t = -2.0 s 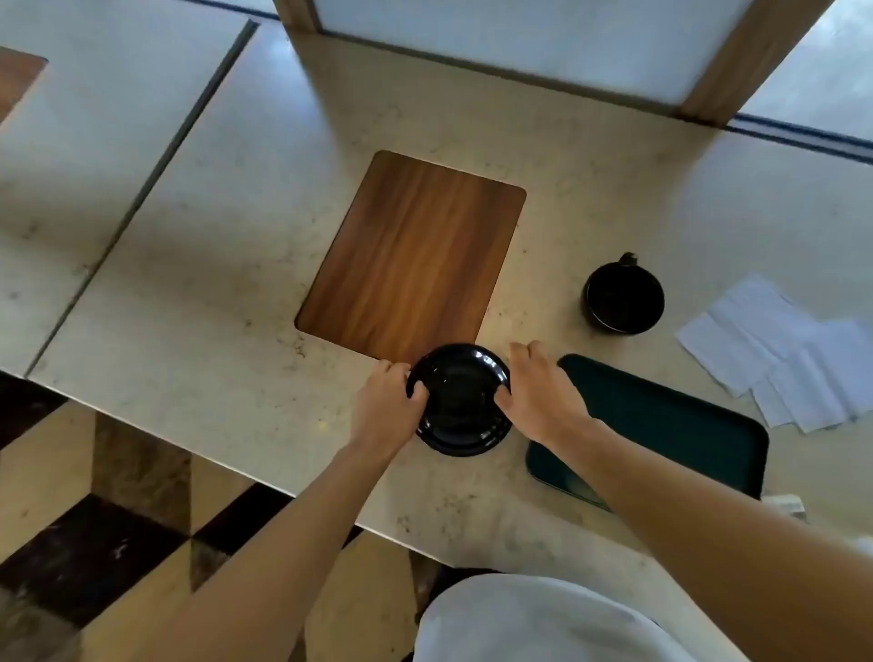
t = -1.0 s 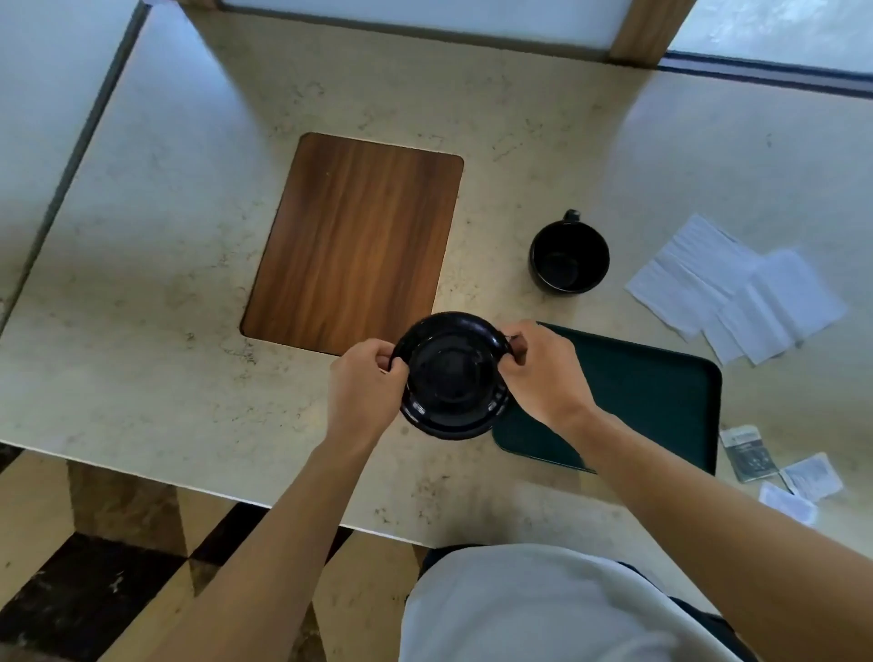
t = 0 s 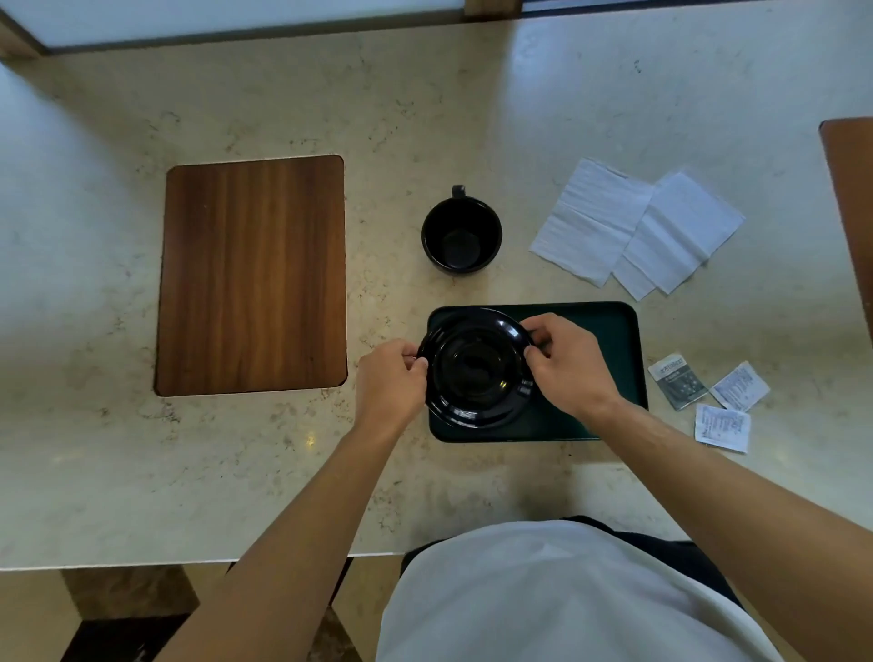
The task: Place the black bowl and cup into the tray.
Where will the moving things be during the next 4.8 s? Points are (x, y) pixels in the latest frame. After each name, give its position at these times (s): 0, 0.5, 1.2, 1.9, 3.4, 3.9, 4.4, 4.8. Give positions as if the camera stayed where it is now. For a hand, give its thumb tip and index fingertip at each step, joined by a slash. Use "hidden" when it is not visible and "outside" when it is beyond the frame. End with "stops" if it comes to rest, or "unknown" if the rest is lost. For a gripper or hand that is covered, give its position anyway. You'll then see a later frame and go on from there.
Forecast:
black cup: (461, 235) (461, 235) (461, 235) (464, 235) (482, 363) stops
left hand: (419, 357)/(424, 355) (423, 363)/(429, 362) (416, 236)/(415, 233) (433, 233)/(440, 243) (453, 378)/(432, 344) (454, 377)/(431, 350) (449, 375)/(430, 352) (454, 331)/(432, 312)
right hand: (530, 347)/(518, 329) (532, 349)/(521, 332) (501, 242)/(499, 226) (504, 238)/(489, 230) (511, 327)/(496, 322) (508, 329)/(495, 323) (506, 327)/(493, 323) (540, 315)/(525, 318)

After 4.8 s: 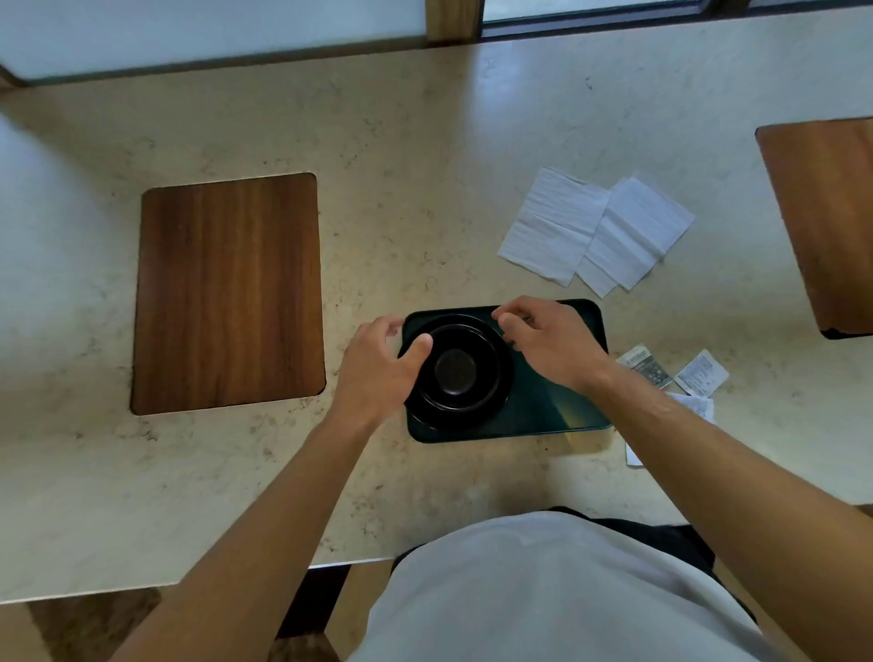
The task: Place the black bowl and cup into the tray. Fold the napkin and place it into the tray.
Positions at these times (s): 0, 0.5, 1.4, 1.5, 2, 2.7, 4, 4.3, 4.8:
white paper napkin: (554, 225) (554, 225) (546, 235) (545, 236) (545, 236) (568, 216) (552, 256) (554, 254) (570, 255)
left hand: (424, 332)/(404, 316) (509, 246)/(501, 238) (557, 174)/(556, 164) (554, 174)/(551, 170) (556, 171)/(555, 166) (575, 196)/(591, 171) (535, 231)/(541, 214) (521, 236)/(538, 209) (526, 241)/(548, 222)
right hand: (505, 313)/(493, 317) (600, 290)/(589, 284) (594, 191)/(602, 183) (594, 191)/(600, 189) (598, 191)/(599, 179) (604, 176)/(609, 146) (595, 236)/(583, 212) (605, 234)/(590, 200) (618, 253)/(600, 223)

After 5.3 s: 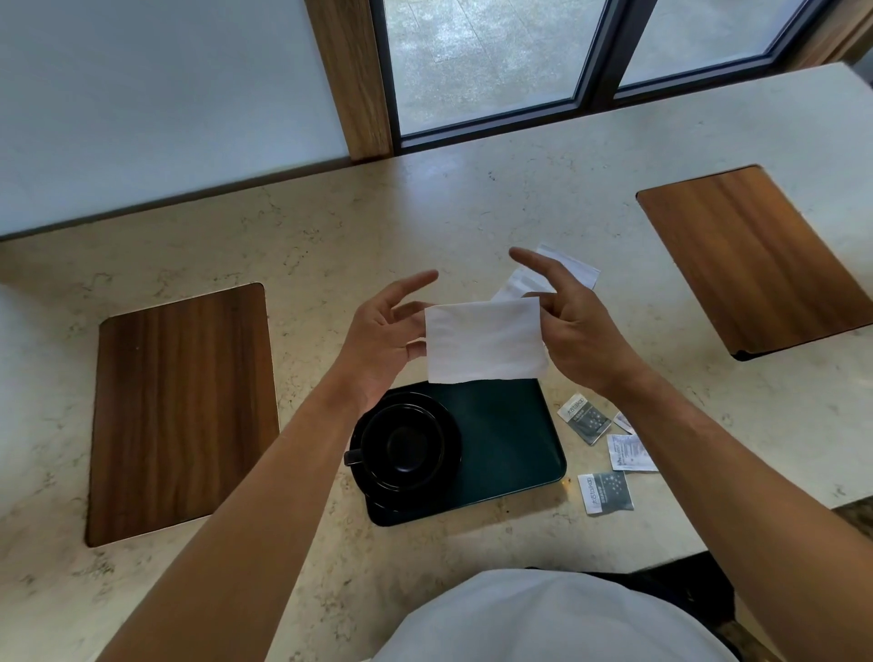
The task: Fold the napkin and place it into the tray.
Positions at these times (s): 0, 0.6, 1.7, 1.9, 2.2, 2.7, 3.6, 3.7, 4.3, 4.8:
white paper napkin: (484, 340) (487, 354) (488, 396) (492, 400) (492, 407) stops
left hand: (429, 320)/(439, 282) (446, 331)/(448, 314) (464, 369)/(463, 362) (466, 373)/(466, 368) (463, 379)/(469, 379) (465, 377)/(466, 360) (505, 305)/(505, 307) (518, 286)/(518, 289) (530, 283)/(530, 282) (532, 268)/(532, 265)
right hand: (530, 304)/(510, 253) (541, 311)/(500, 318) (510, 379)/(509, 376) (521, 367)/(516, 374) (518, 371)/(518, 385) (518, 374)/(532, 376) (574, 319)/(575, 320) (582, 310)/(583, 311) (581, 307)/(579, 310) (584, 291)/(588, 282)

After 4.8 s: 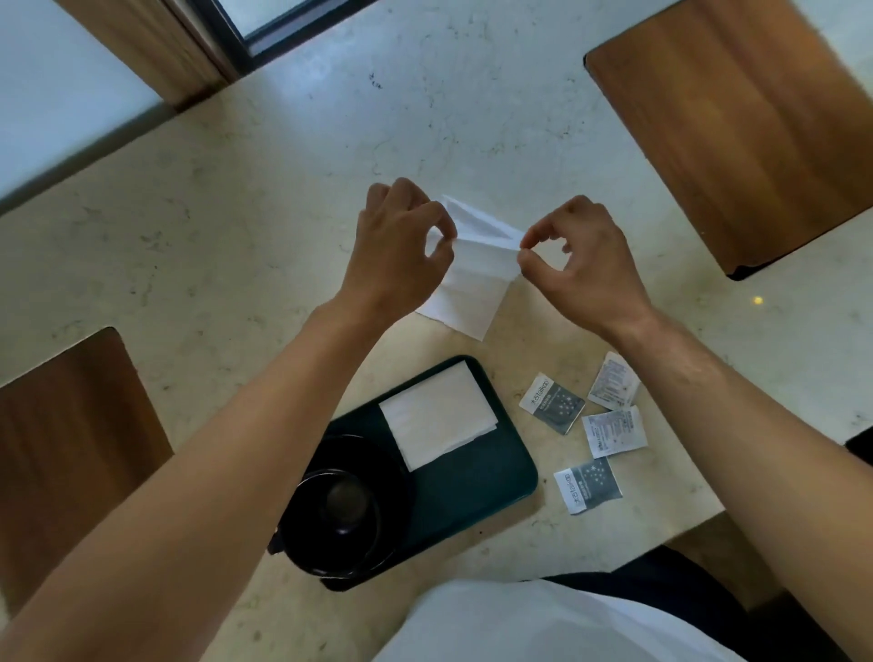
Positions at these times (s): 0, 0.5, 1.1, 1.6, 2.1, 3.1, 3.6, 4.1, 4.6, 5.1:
white paper napkin: (480, 252) (433, 341) (441, 407) (442, 411) (442, 412) (445, 411) (446, 410) (444, 420) stops
white paper napkin: (468, 298) (468, 298) (468, 298) (468, 298) (468, 298) (468, 298) (468, 298) (468, 298) (471, 257) (459, 270)
left hand: (443, 239)/(445, 232) (390, 349)/(396, 344) (410, 391)/(406, 392) (401, 401)/(401, 404) (390, 403)/(398, 399) (379, 406)/(391, 394) (384, 397)/(387, 387) (402, 298)/(408, 295) (444, 248)/(449, 243) (430, 255)/(433, 252)
right hand: (522, 256)/(526, 239) (457, 357)/(456, 315) (458, 380)/(456, 378) (464, 383)/(465, 383) (462, 386)/(465, 385) (475, 393)/(481, 370) (476, 381)/(484, 365) (505, 309)/(506, 304) (492, 280)/(499, 264) (473, 283)/(475, 255)

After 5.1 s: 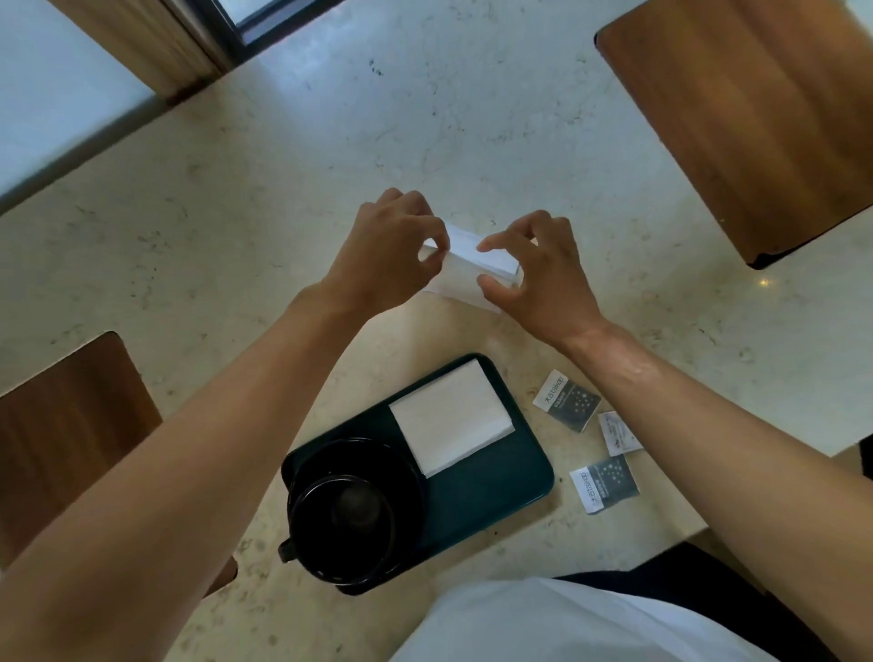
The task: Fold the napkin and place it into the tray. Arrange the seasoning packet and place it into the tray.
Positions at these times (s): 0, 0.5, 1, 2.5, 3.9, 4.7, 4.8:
white paper napkin: (472, 266) (438, 327) (441, 405) (454, 414) (447, 413) stops
gray and white seasoning packet: (619, 433) (619, 433) (619, 433) (619, 433) (619, 433) (640, 436) (646, 439)
left hand: (439, 250)/(441, 247) (386, 325)/(386, 327) (415, 405)/(411, 395) (403, 410)/(406, 417) (543, 464)/(545, 446) (607, 455)/(597, 436) (610, 459)/(604, 440)
right hand: (484, 279)/(486, 249) (462, 327)/(460, 315) (456, 392)/(456, 387) (486, 390)/(491, 387) (625, 444)/(620, 426) (638, 441)/(637, 424) (645, 442)/(648, 436)

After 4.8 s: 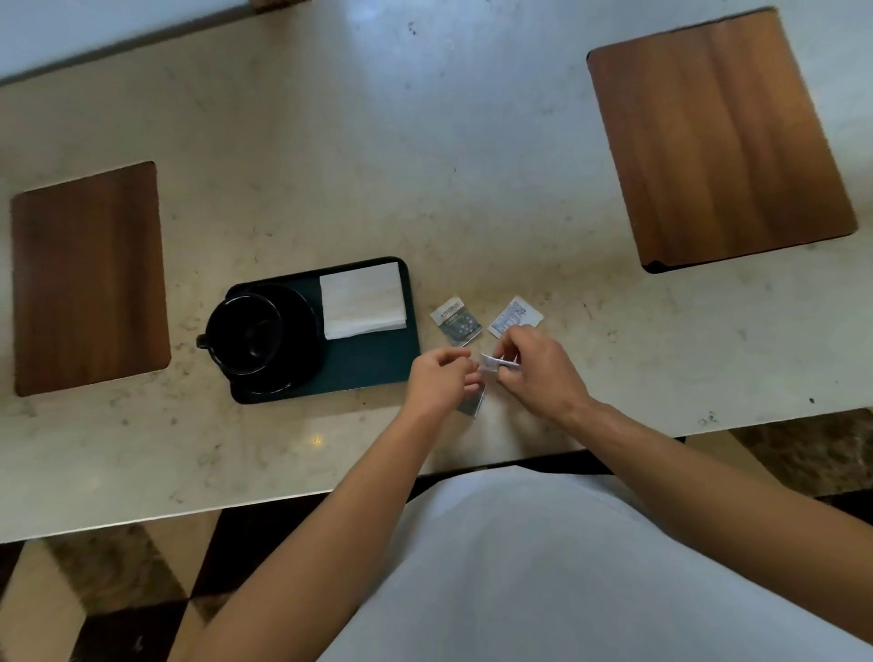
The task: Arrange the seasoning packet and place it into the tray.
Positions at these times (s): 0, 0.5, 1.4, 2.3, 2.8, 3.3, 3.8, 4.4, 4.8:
gray and white seasoning packet: (499, 363) (462, 361) (418, 393) (401, 391) (413, 393) (401, 375) (404, 356) (420, 359) (422, 359)
gray and white seasoning packet: (471, 401) (471, 401) (471, 401) (466, 346) (424, 382) (415, 371) (419, 355) (432, 358) (433, 358)
gray and white seasoning packet: (456, 321) (456, 321) (456, 321) (456, 321) (456, 321) (451, 322) (445, 306) (419, 353) (423, 354)
left hand: (465, 368)/(470, 358) (450, 360)/(461, 356) (425, 384)/(434, 376) (400, 403)/(410, 378) (414, 398)/(424, 375) (404, 385)/(414, 364) (402, 372)/(416, 351) (419, 364)/(434, 349) (418, 365)/(432, 350)
right hand: (500, 368)/(500, 360) (463, 375)/(460, 361) (426, 362)/(427, 364) (468, 340)/(464, 353) (426, 374)/(434, 367) (449, 319)/(469, 303) (457, 296)/(456, 297) (430, 341)/(444, 342) (508, 330)/(530, 295)

